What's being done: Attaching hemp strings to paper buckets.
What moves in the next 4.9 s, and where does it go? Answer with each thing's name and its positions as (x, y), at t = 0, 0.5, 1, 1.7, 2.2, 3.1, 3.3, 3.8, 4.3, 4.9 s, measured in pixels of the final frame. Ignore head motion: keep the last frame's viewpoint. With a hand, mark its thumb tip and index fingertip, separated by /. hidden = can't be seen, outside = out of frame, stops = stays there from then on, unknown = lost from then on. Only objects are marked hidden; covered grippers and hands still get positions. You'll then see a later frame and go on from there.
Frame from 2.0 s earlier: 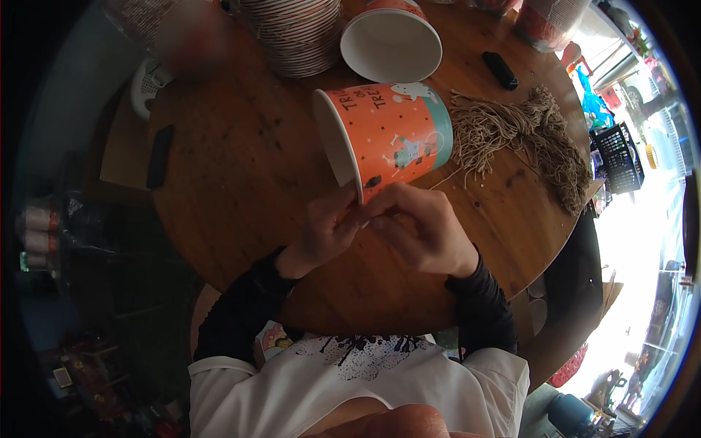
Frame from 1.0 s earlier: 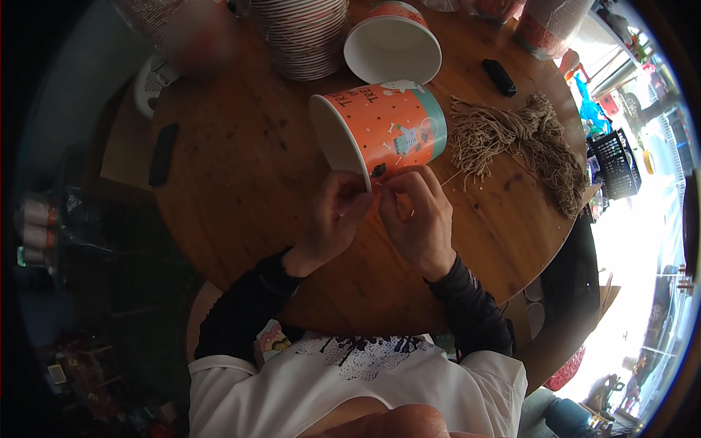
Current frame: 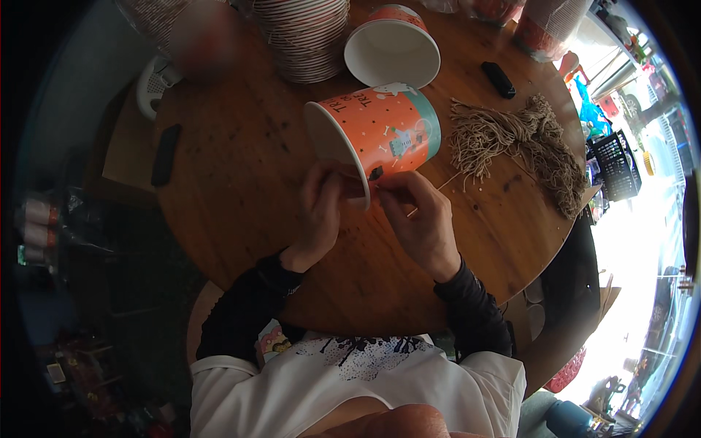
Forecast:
orange Halloween paper bucket: (373, 136) (373, 132) (374, 130) (392, 142) (391, 143) (386, 138) (382, 137) (391, 138) (390, 135) (391, 142)
hemp string: (381, 191) (436, 187) (387, 191) (410, 205) (413, 198) (420, 191) (420, 183) (412, 189) (412, 185) (410, 192)
left hand: (335, 172)/(343, 168) (377, 208)/(384, 191) (378, 189)/(384, 170) (408, 216)/(408, 206) (408, 206)/(414, 201) (400, 201)/(398, 181) (390, 191)/(387, 180) (407, 199)/(410, 179) (401, 195)/(401, 175) (400, 198)/(398, 186)
right hand: (385, 195)/(387, 183) (378, 200)/(376, 187) (398, 205)/(399, 187) (421, 213)/(424, 204) (421, 213)/(423, 190) (436, 193)/(442, 185) (444, 192)/(451, 184) (415, 200)/(417, 188) (419, 189)/(417, 179) (413, 208)/(418, 195)

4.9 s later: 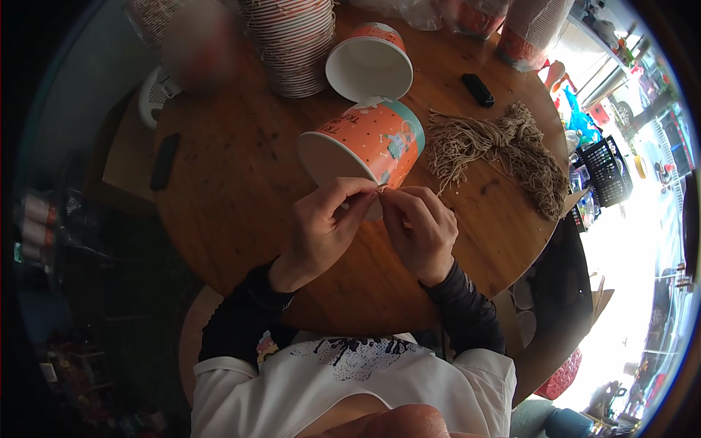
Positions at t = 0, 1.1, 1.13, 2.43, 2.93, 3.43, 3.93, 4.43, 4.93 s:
orange Halloween paper bucket: (364, 146) (364, 146) (364, 146) (363, 150) (373, 154) (376, 154) (392, 138) (338, 161) (313, 174)
hemp string: (381, 191) (379, 192) (381, 192) (396, 194) (405, 197) (422, 225) (459, 199) (412, 152) (360, 180)
left hand: (372, 196)/(370, 185) (367, 193)/(377, 198) (370, 195)/(378, 198) (374, 206)/(375, 194) (390, 196)/(397, 187) (403, 214)/(414, 209) (402, 175)/(410, 172) (287, 116)/(291, 93) (266, 137)/(269, 123)
right hand: (386, 205)/(387, 192) (380, 203)/(383, 190) (382, 200)/(384, 188) (420, 186)/(419, 185) (408, 206)/(411, 193) (432, 235)/(433, 236) (500, 230)/(495, 241) (487, 197)/(474, 191) (389, 209)/(385, 194)

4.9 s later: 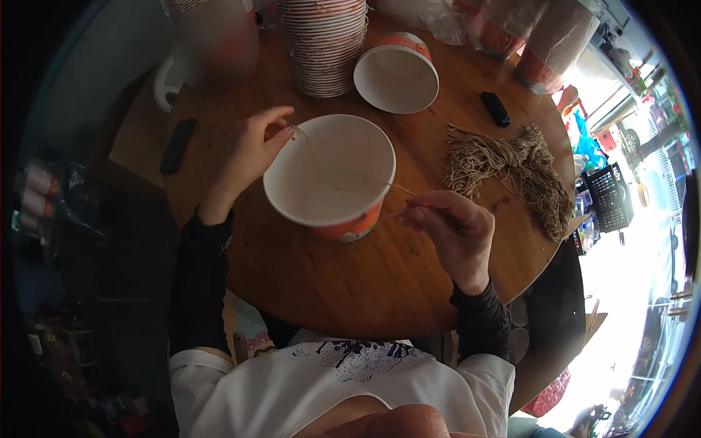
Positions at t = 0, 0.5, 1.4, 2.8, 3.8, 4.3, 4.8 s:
orange Halloween paper bucket: (332, 175) (340, 186) (345, 182) (335, 138) (338, 152) stops
hemp string: (386, 185) (391, 201) (359, 189) (342, 145) (362, 170) (361, 130) (361, 131)
left hand: (289, 133)/(293, 119) (378, 229)/(379, 213) (353, 232)/(358, 215) (362, 188)/(371, 171) (332, 196)/(339, 181) (328, 199)/(338, 173) (340, 203)/(354, 176)
right hand: (411, 216)/(409, 201) (406, 218)/(412, 206) (395, 241)/(403, 234) (400, 179)/(396, 174) (467, 170)/(466, 162) (366, 209)/(369, 203) (373, 207)/(374, 202)

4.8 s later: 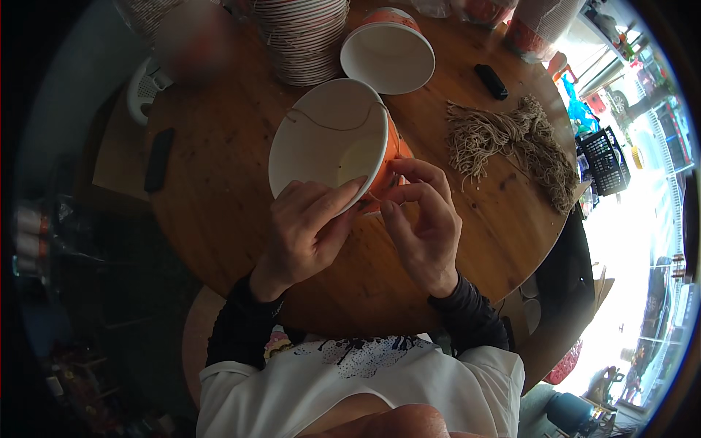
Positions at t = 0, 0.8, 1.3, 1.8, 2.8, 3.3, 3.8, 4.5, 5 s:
orange Halloween paper bucket: (337, 148) (337, 153) (364, 156) (383, 169) (402, 177) (400, 176) (402, 181) (392, 175) (386, 177)
hemp string: (364, 122) (364, 133) (393, 156) (394, 186) (422, 175) (396, 265) (400, 257) (387, 212) (387, 211)
left hand: (349, 206)/(364, 176) (350, 224)/(372, 197) (362, 232)/(382, 216) (375, 238)/(376, 229) (381, 251)/(394, 238) (384, 251)/(397, 239) (387, 240)/(396, 239) (400, 251)/(402, 243) (396, 250)/(396, 242)
right hand: (386, 206)/(387, 200) (381, 210)/(389, 204) (425, 212)/(427, 199) (401, 236)/(401, 230) (401, 221)/(403, 210) (418, 248)/(407, 232) (412, 248)/(405, 238) (428, 250)/(426, 240) (416, 272)/(407, 260)

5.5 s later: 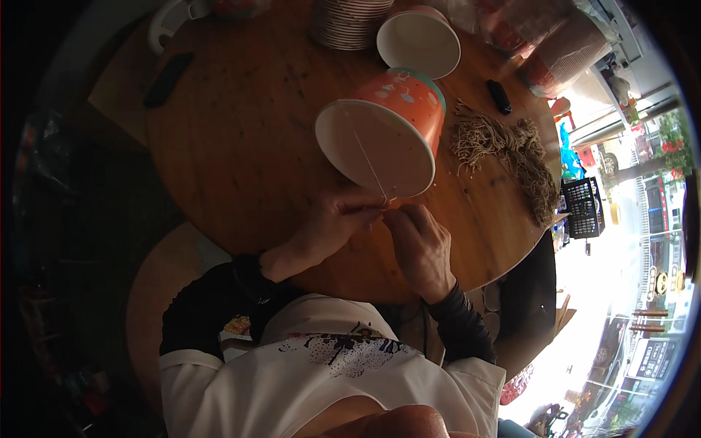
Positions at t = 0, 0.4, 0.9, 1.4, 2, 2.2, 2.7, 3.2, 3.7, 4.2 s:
orange Halloween paper bucket: (382, 134) (393, 142) (401, 157) (417, 170) (414, 171) (417, 168) (425, 158) (424, 158) (440, 172) (444, 171)
hemp string: (371, 168) (382, 163) (374, 212) (372, 211) (376, 209) (381, 207) (446, 207) (396, 196) (408, 198) (418, 202)
left hand: (376, 207)/(385, 198) (378, 222)/(383, 211) (363, 213)/(368, 207) (363, 207)/(366, 198) (366, 203)/(370, 203) (372, 206)/(375, 210) (380, 189)/(386, 188) (382, 197)/(389, 191) (397, 208)/(404, 194) (402, 211)/(405, 204)
right hand: (398, 234)/(391, 213) (391, 214)/(377, 202) (380, 217)/(380, 208) (378, 219)/(381, 208) (382, 214)/(384, 205) (384, 212)/(386, 201) (397, 201)/(399, 188) (409, 199)/(408, 190) (416, 201)/(418, 190) (429, 197)/(431, 191)

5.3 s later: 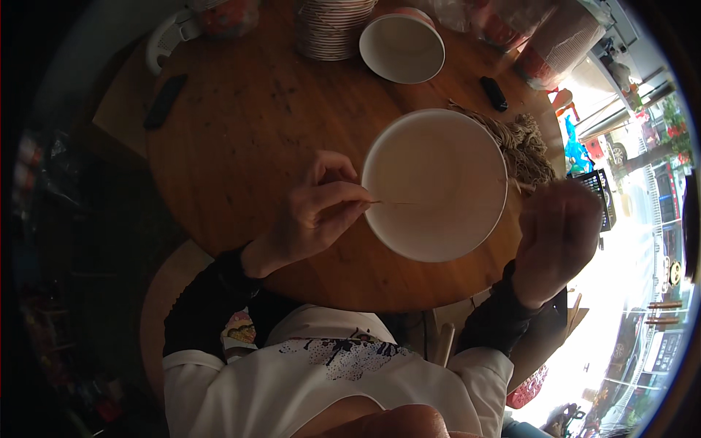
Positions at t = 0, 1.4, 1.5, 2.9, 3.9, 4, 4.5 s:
orange Halloween paper bucket: (435, 185) (373, 109) (375, 81) outside outside stops
hemp string: (400, 204) (380, 153) (388, 104) hidden hidden hidden hidden
orange Halloween paper bucket: (402, 46) (402, 46) (402, 46) (402, 46) (392, 58) (392, 63) (354, 94)
left hand: (367, 205)/(368, 200) (323, 139)/(322, 131) (313, 75)/(306, 66) outside (357, 55)/(349, 35) (360, 50)/(352, 29) (323, 35)/(344, 41)
right hand: (541, 192)/(545, 181) (436, 198)/(434, 159) (436, 174)/(445, 129) (423, 172)/(422, 152) (424, 75)/(437, 66) (425, 83)/(441, 64) (445, 132)/(443, 120)

